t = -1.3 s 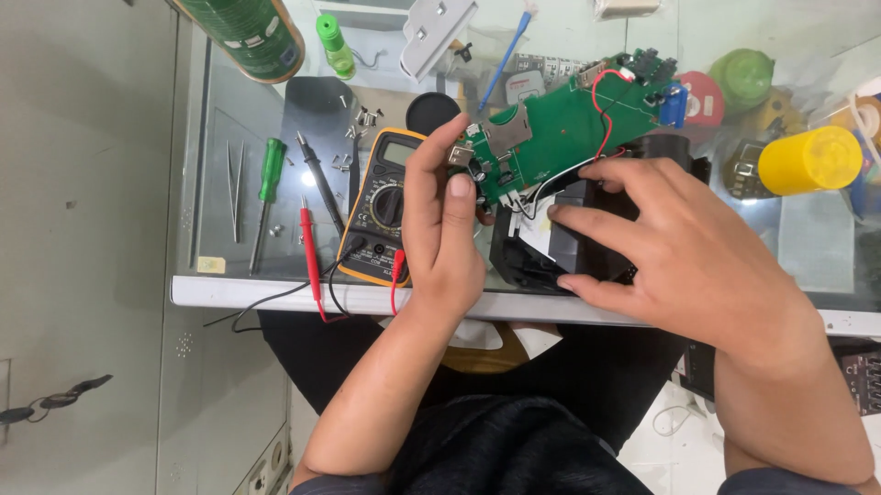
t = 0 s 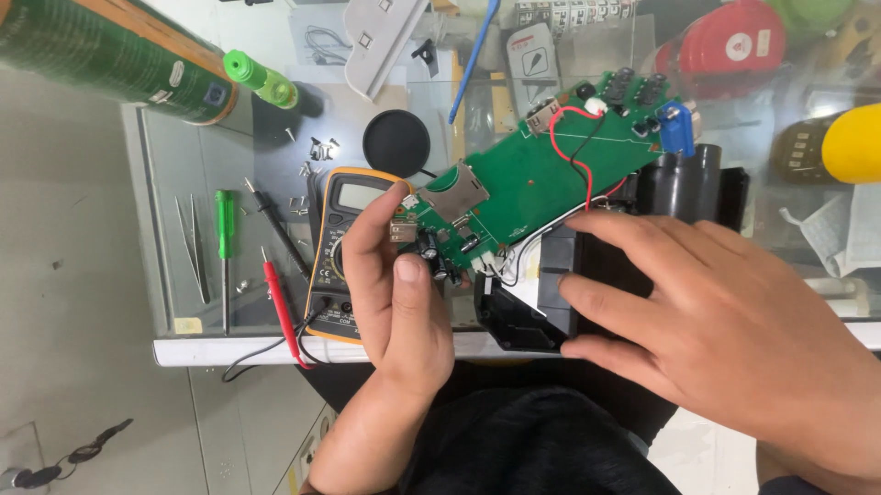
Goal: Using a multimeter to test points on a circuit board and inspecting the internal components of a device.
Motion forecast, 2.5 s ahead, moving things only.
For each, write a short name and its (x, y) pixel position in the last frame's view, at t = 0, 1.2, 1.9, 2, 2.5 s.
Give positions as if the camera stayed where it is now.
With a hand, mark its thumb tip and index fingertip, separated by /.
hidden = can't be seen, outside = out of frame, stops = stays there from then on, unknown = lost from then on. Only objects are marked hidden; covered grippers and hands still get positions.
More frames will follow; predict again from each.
black plastic device housing: (600, 267) (589, 257) (592, 257) (590, 256) (589, 247)
right hand: (570, 343)/(582, 292) (559, 329)/(582, 269) (558, 329)/(582, 280) (551, 322)/(581, 278) (587, 301)/(561, 290)

